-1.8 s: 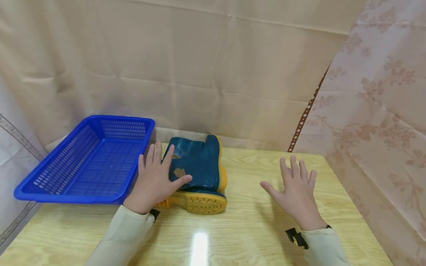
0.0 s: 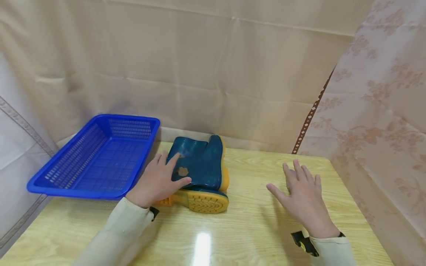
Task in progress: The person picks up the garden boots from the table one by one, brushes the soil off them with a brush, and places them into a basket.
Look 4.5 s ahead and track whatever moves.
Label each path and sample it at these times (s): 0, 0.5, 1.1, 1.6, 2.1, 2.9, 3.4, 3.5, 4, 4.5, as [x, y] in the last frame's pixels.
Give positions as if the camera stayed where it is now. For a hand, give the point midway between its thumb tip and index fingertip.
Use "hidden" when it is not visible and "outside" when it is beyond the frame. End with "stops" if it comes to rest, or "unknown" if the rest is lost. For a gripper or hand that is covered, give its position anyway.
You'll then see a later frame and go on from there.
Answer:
teal rubber boot with yellow sole: [202, 168] [202, 168] [197, 171] [198, 171] [197, 172] [201, 166] [207, 167] [207, 166] [212, 155] [222, 155]
left hand: [184, 166] [173, 169] [158, 177] [153, 174] [155, 172] [166, 137] [183, 159] [185, 159] [193, 141] [213, 142]
right hand: [276, 175] [273, 190] [270, 192] [269, 194] [267, 195] unknown

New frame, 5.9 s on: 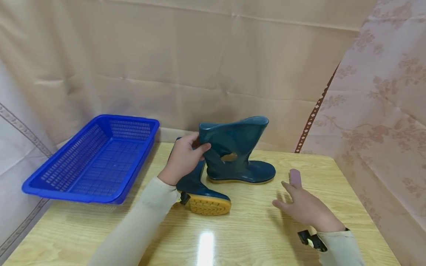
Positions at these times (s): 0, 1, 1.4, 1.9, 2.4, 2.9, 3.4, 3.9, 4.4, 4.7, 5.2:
pink cleaning brush: [296, 182] [296, 186] [296, 187] [294, 176] [280, 149] [263, 156] [264, 152] [261, 155] [259, 157] [254, 158] [247, 160]
right hand: [277, 192] [296, 198] [300, 200] [296, 189] [280, 159] [268, 164] [267, 164] [267, 167] [267, 168] [264, 169] [258, 167]

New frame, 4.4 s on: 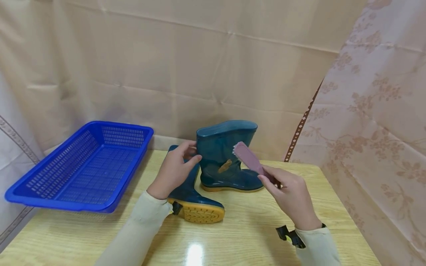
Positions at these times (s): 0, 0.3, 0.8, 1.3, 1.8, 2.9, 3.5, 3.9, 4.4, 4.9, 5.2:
pink cleaning brush: [253, 163] [248, 164] [241, 166] [241, 166] [241, 172] [242, 166] stops
right hand: [260, 173] [258, 174] [253, 172] [252, 173] [249, 177] [253, 173] stops

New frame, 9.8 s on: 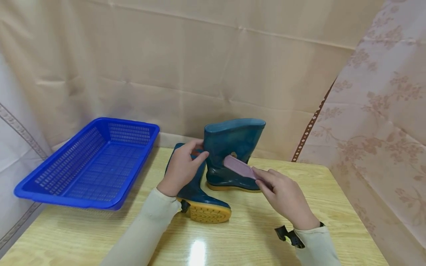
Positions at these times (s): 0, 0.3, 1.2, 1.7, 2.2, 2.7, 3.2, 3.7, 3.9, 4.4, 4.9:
pink cleaning brush: [246, 171] [247, 171] [248, 168] [250, 161] [247, 166] [247, 172] [240, 175] [246, 174] [249, 175] [249, 169] [249, 164]
left hand: [209, 148] [209, 148] [210, 149] [210, 152] [210, 153] [210, 151] [213, 156] [209, 152] stops
right hand: [254, 176] [255, 176] [256, 175] [260, 168] [255, 173] [256, 177] [249, 180] [256, 179] [258, 180] [259, 172] [258, 173]

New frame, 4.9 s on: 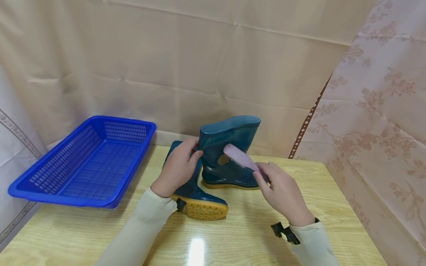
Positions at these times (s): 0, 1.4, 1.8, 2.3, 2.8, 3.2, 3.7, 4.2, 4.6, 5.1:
pink cleaning brush: [246, 161] [240, 167] [246, 158] [242, 167] [240, 161] [243, 165] [242, 164] [241, 171] [239, 174] [238, 170]
left hand: [204, 148] [205, 149] [205, 149] [206, 149] [205, 149] [204, 150] [206, 149] [205, 152] [207, 159] [206, 159]
right hand: [254, 170] [249, 172] [254, 166] [250, 172] [251, 169] [252, 171] [251, 170] [248, 175] [248, 177] [248, 173]

